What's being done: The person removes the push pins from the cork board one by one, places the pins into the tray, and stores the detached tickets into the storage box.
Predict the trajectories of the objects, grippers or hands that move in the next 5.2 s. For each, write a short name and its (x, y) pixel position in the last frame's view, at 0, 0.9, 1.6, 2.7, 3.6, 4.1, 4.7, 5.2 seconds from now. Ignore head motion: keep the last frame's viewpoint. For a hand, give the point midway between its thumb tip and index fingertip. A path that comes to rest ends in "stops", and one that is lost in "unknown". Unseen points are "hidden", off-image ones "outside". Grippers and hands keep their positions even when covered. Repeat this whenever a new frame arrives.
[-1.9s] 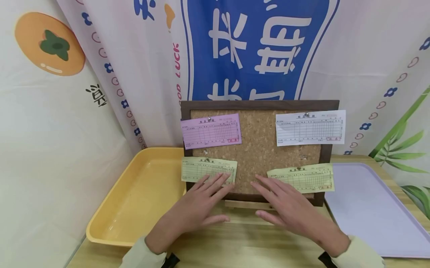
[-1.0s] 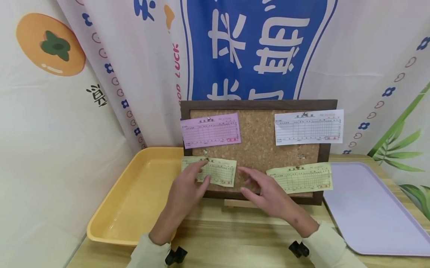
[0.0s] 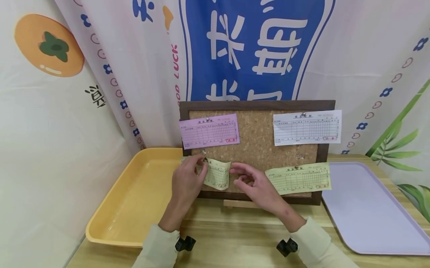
yellow paper ticket: (210, 173) (207, 171) (204, 171) (204, 173) (203, 172) (201, 172) stops
left hand: (198, 160) (183, 162) stops
right hand: (226, 173) (225, 171) (214, 162) (206, 161) (201, 160) stops

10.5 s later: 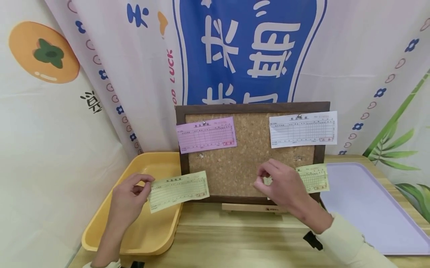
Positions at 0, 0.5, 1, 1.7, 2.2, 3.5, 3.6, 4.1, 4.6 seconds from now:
yellow paper ticket: (179, 191) (165, 196) (159, 200) (153, 206) (153, 212) stops
left hand: (146, 182) (134, 187) (131, 192) (127, 198) (134, 194) (224, 190) (228, 189) (244, 184) (253, 179)
right hand: (253, 178) (288, 182) (315, 188) (339, 198) (342, 198) (311, 184) (307, 184) (298, 178) (292, 173)

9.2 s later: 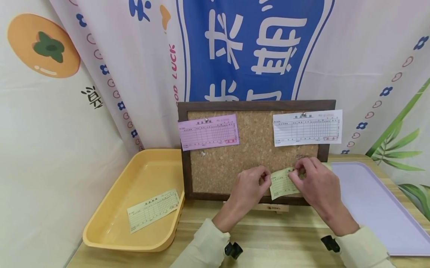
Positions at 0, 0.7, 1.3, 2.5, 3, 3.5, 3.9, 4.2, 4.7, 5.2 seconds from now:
yellow paper ticket: (292, 183) (292, 184) (296, 184) (248, 182) (217, 177) (181, 175) (165, 176) (162, 184) (147, 221) (147, 221)
left hand: (262, 177) (261, 176) (256, 181) (208, 181) (176, 177) (144, 179) (129, 181) (127, 182) (139, 179) (170, 176)
right hand: (291, 170) (296, 174) (304, 181) (340, 189) (344, 192) (347, 194) (349, 194) (349, 194) (348, 193) (342, 184)

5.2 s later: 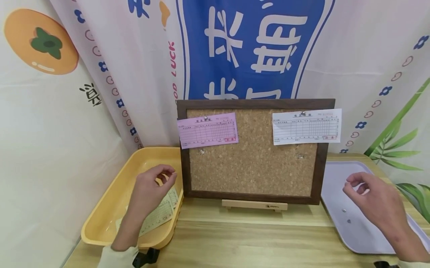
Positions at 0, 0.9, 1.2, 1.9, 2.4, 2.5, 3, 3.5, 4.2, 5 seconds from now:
left hand: (169, 174) (231, 171) (252, 168) (267, 154) (269, 145) stops
right hand: (341, 183) (320, 169) (316, 162) (309, 151) (303, 143) (301, 141) (299, 129) (300, 118) (297, 113) (297, 112)

